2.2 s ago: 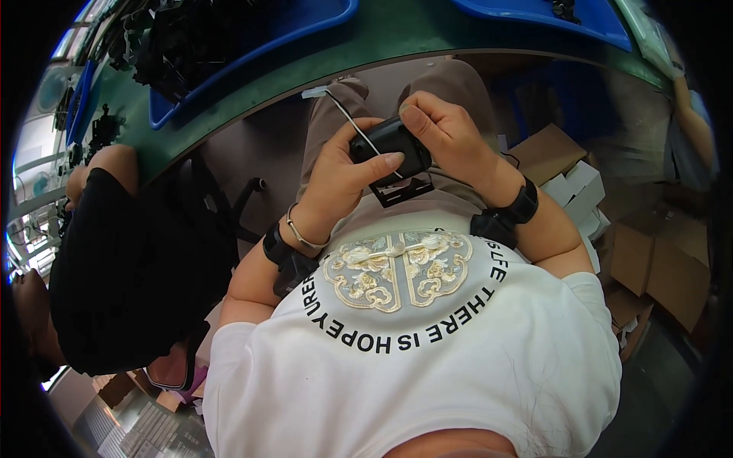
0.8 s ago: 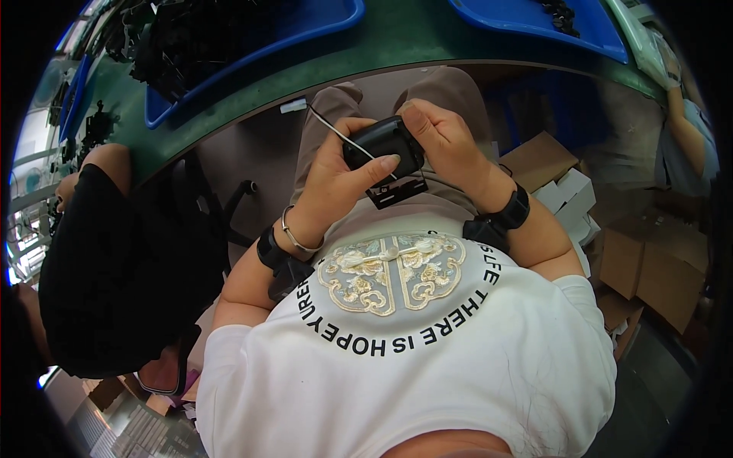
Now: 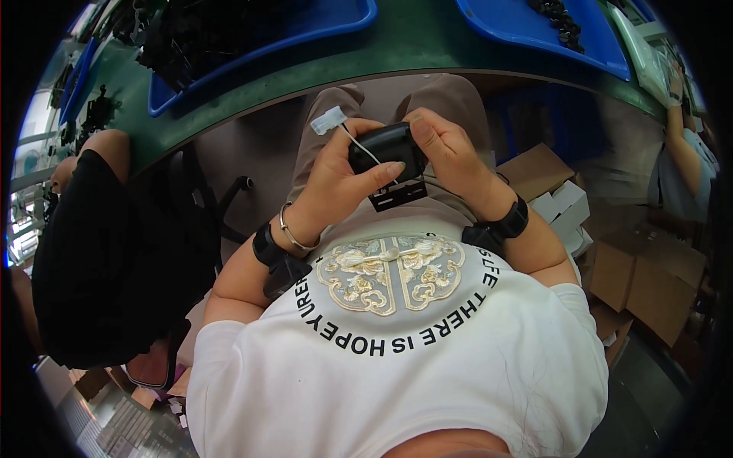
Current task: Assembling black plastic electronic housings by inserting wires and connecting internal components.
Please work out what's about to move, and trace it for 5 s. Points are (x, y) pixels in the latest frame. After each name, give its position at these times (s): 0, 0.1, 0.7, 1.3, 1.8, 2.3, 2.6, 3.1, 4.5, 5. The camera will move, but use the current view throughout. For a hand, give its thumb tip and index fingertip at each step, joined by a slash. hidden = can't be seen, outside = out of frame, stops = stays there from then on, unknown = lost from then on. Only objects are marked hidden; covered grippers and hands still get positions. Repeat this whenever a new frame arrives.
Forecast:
black housing with bracket and white wire: (387, 155) (379, 147) (396, 168) (349, 162) (346, 128) (356, 136) (356, 138) (358, 135) (353, 129) (356, 135)
small black thumb screw: hidden hidden hidden outside outside (403, 133) (398, 142) (396, 137) hidden (397, 132)
left hand: (396, 167)/(381, 134) (389, 158)/(376, 127) (404, 197)/(399, 146) (345, 180)/(345, 132) (357, 138)/(342, 111) (355, 138)/(358, 111) (357, 141)/(356, 113) (367, 143)/(358, 110) (364, 140)/(349, 104) (369, 146)/(356, 110)
right hand: (411, 125)/(397, 127) (415, 126)/(397, 127) (412, 169)/(402, 119) outside outside (410, 145)/(408, 124) (407, 151)/(401, 132) (399, 141)/(402, 133) (399, 136)/(402, 124) (397, 141)/(405, 128)

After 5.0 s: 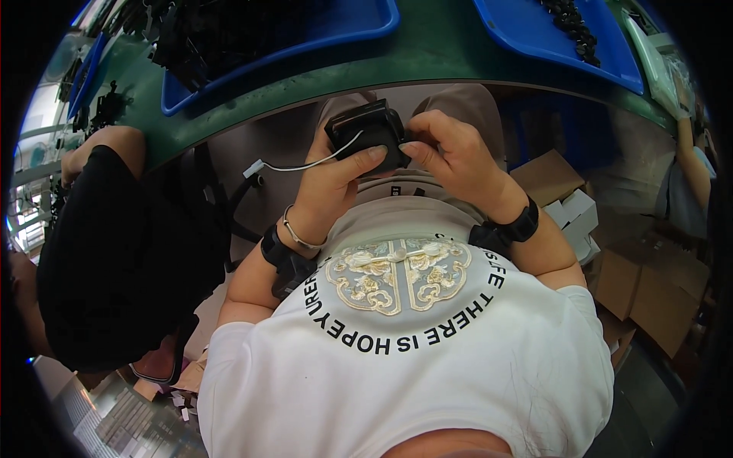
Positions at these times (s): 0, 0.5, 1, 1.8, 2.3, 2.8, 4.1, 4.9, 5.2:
black housing with bracket and white wire: (368, 139) (373, 142) (374, 138) (368, 134) (371, 134) (372, 136) (368, 132) (400, 172) (397, 177)
left hand: (381, 150)/(368, 114) (384, 155)/(375, 120) (384, 155)/(370, 119) (384, 150)/(368, 110) (384, 147)/(367, 115) (384, 150)/(367, 115) (376, 141)/(377, 111) (384, 211)/(394, 125) (387, 211)/(394, 147)
right hand: (408, 147)/(416, 134) (412, 154)/(415, 133) (413, 134)/(417, 139) (413, 129)/(406, 127) (413, 126)/(406, 125) (409, 129)/(404, 130) (405, 130)/(389, 121) (415, 134)/(398, 147) (419, 138)/(397, 144)

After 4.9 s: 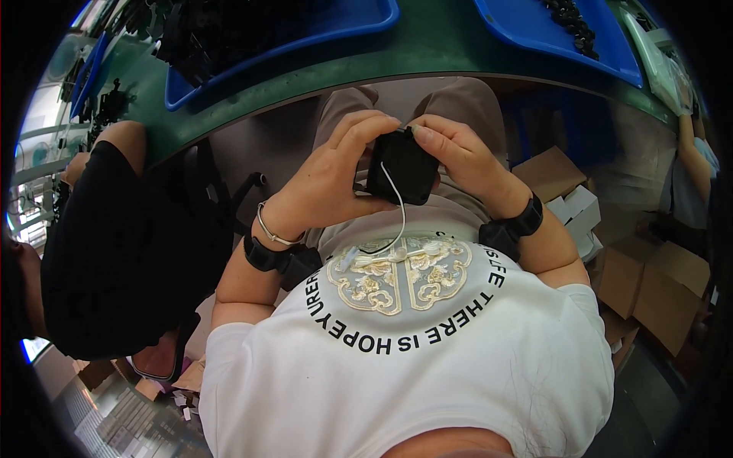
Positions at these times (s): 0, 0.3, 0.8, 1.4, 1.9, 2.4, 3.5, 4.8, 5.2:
black housing with bracket and white wire: (402, 167) (399, 172) (402, 184) (404, 179) (410, 182) (412, 182) (411, 186) (412, 181) (408, 175)
left hand: (386, 207)/(396, 120) (390, 206)/(396, 141) (394, 212)/(408, 156) (397, 205)/(412, 160) (402, 209)/(422, 163) (402, 213)/(413, 149) (405, 207)/(416, 159) (404, 201)/(419, 156) (401, 196)/(414, 148)
right hand: (417, 130)/(400, 143) (421, 133)/(399, 139) (413, 145)/(400, 136) (420, 141)/(407, 149) (414, 137)/(414, 148) unknown

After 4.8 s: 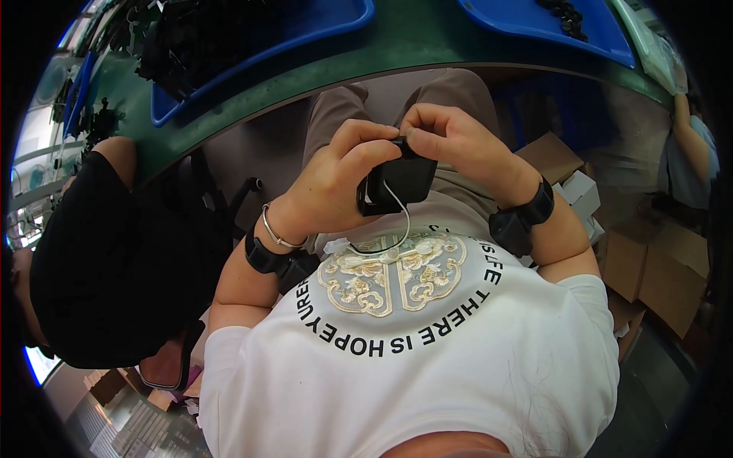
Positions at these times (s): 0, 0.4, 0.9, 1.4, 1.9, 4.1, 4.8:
black housing with bracket and white wire: (397, 179) (393, 174) (391, 172) (390, 173) (390, 173) (382, 107) (378, 112)
left hand: (392, 199)/(401, 153) (389, 194)/(396, 145) (387, 196)/(391, 146) (385, 200)/(391, 148) (384, 199)/(390, 145) (327, 86)/(357, 69) (323, 89)/(355, 71)
right hand: (405, 139)/(398, 141) (402, 131)/(396, 136) (396, 131)/(394, 135) (400, 140)/(399, 147) (399, 138)/(390, 138) (422, 86)/(395, 76) (429, 90)/(392, 80)

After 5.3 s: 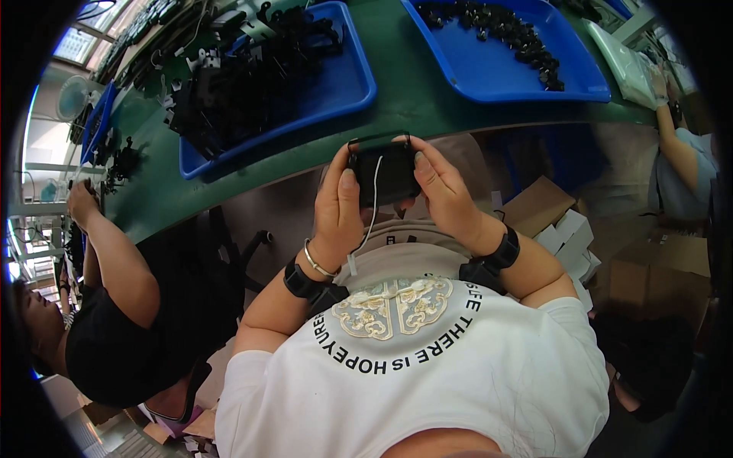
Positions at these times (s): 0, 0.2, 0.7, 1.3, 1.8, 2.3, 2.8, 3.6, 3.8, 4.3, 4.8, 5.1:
black housing with bracket and white wire: (385, 174) (384, 136) outside outside outside outside outside outside outside outside hidden hidden
black housing with white wire: hidden hidden outside outside outside outside outside (336, 249) (338, 259) (338, 251) (327, 233) (332, 237)
black metal U-bracket: hidden hidden hidden hidden hidden hidden hidden (350, 44) (343, 45) (386, 36) (419, 203) (408, 220)
left hand: (348, 172)/(354, 144) (343, 144)/(339, 105) (354, 164)/(353, 118) (294, 205)/(294, 195) (286, 230)/(285, 224) (286, 218)/(286, 209) (310, 207)/(303, 175) (327, 239)/(342, 204) (334, 251)/(345, 217) (336, 245)/(348, 210) (315, 217)/(331, 187) (321, 221)/(334, 194)
right hand: (418, 156)/(396, 137) (425, 113)/(396, 99) outside outside outside outside outside (361, 50)/(351, 29) (361, 51)/(353, 45) (401, 46)/(380, 19) (419, 204)/(399, 161) (407, 229)/(389, 182)

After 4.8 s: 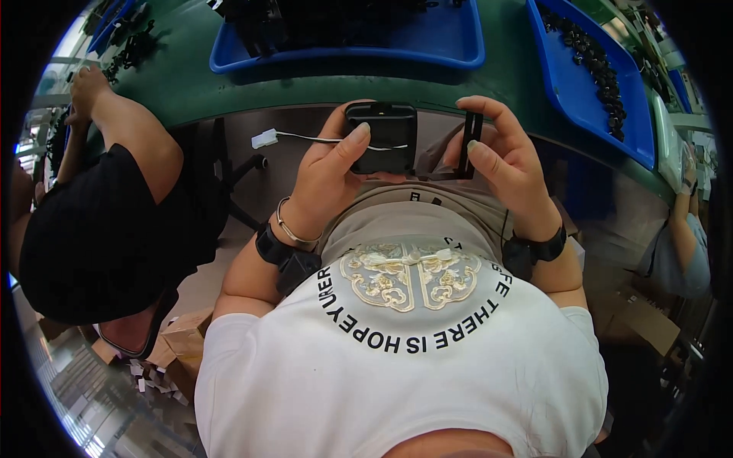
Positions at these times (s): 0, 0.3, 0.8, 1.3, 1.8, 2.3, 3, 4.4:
black housing with white wire: (381, 139) (384, 145) (385, 151) (384, 118) (388, 126) (395, 148) (395, 149) (397, 156)
black metal U-bracket: (468, 145) (452, 158) (436, 155) (415, 142) (403, 164) (402, 191) (401, 196) (406, 198)
small black thumb screw: hidden hidden hidden hidden hidden (558, 50) (457, 165) (431, 158)
left hand: (361, 125)/(381, 104) (366, 131)/(382, 112) (367, 123)/(383, 121) (377, 136)/(366, 100) (388, 145)/(364, 98) (393, 169)/(381, 114) (391, 179)/(383, 119) (406, 188)/(386, 119)
right hand: (472, 144)/(457, 103) (454, 164)/(441, 118) (439, 155)/(426, 128) (416, 144)/(422, 111) (497, 120)/(506, 102) (561, 51)/(566, 49) (464, 172)/(466, 167) (435, 160)/(442, 155)

